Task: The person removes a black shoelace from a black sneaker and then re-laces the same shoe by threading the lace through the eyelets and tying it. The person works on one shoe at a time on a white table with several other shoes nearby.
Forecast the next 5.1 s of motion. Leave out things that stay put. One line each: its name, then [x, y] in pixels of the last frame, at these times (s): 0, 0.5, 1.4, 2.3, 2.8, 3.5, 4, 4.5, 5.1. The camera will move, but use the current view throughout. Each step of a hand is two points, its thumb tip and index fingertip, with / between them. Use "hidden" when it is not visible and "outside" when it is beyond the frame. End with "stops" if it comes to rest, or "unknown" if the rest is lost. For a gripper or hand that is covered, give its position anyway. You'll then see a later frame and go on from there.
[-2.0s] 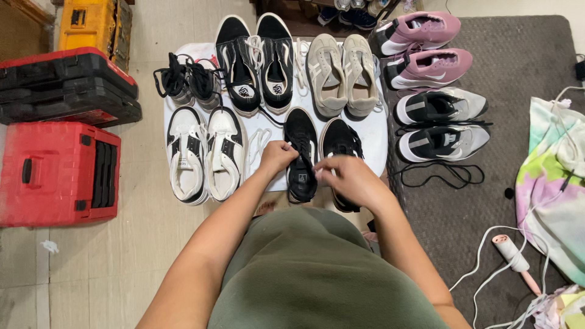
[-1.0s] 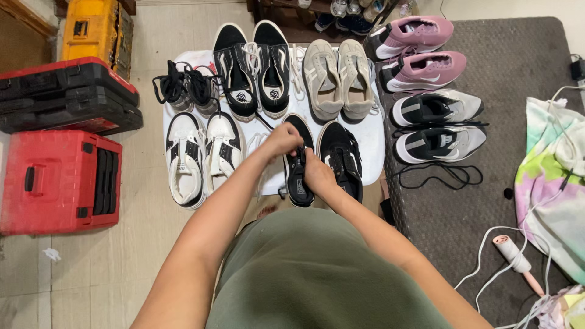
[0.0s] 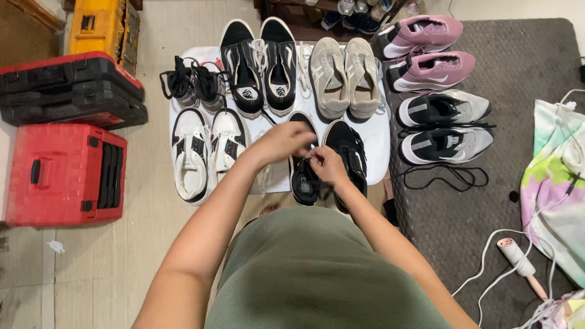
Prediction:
black shoelace: [303, 152] [300, 157] [300, 166] [303, 159] [299, 156] [293, 153] [282, 142] [285, 141] [290, 146]
left hand: [313, 139]/[310, 144] [297, 138]/[289, 142] [303, 148]/[303, 147] [299, 155]/[298, 150] [295, 143]/[290, 138] [264, 116]/[269, 113] [193, 78]/[207, 91] [267, 145]/[262, 145] [291, 167]/[286, 165]
right hand: [312, 159]/[310, 153] [302, 177]/[308, 161] [311, 173]/[309, 171] [307, 168]/[313, 155] [306, 170]/[317, 164] [311, 163]/[316, 157] [314, 162]/[318, 154] [303, 155]/[302, 147] [298, 150]/[296, 150]

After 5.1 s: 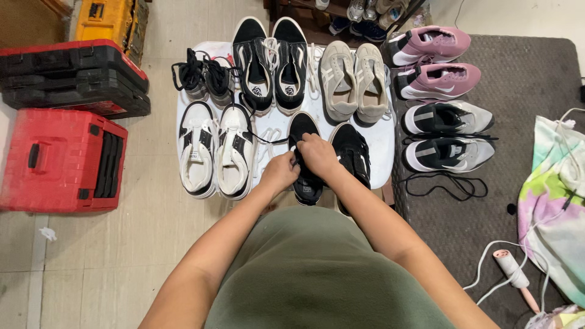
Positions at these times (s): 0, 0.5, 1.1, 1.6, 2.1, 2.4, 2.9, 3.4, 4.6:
black shoelace: [297, 146] [299, 147] [308, 143] [310, 137] [325, 146] [309, 146] [306, 146] [307, 147] [294, 141]
left hand: [297, 167]/[292, 165] [298, 165]/[294, 163] [297, 163]/[291, 162] [292, 159]/[285, 160] [289, 166]/[282, 167] [298, 161]/[293, 162] [306, 137]/[307, 137] [308, 150]/[306, 148] [287, 100]/[284, 108]
right hand: [305, 151]/[303, 151] [309, 147]/[308, 143] [338, 110]/[324, 117] [370, 95]/[371, 80] [427, 81]/[420, 75] [331, 192]/[330, 191] [313, 168]/[315, 168] [310, 164]/[314, 156] [318, 164]/[319, 162]

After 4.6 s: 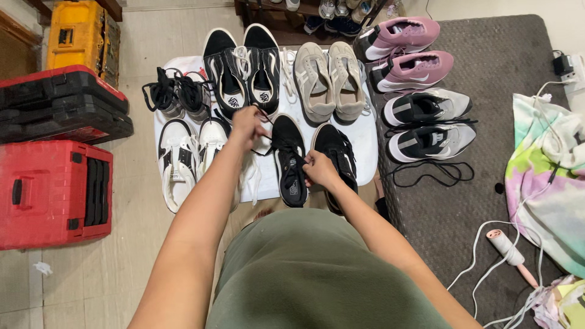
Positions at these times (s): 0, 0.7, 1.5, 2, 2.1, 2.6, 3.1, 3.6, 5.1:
black shoelace: [279, 146] [269, 143] [270, 136] [280, 148] [280, 151] [282, 149] [288, 146] [285, 144] [292, 143]
left hand: [267, 106]/[265, 114] [193, 92]/[214, 107] [259, 137]/[251, 149] [294, 174]/[276, 153] [288, 171]/[276, 150] [284, 163]/[278, 157] [282, 162]/[276, 162] stops
right hand: [305, 166]/[305, 164] [310, 162]/[311, 160] [288, 145]/[292, 145] [315, 166]/[314, 151] [309, 197]/[301, 184] [290, 151]/[286, 150] [300, 139]/[300, 137] [294, 136]/[292, 135] [356, 91]/[355, 95]

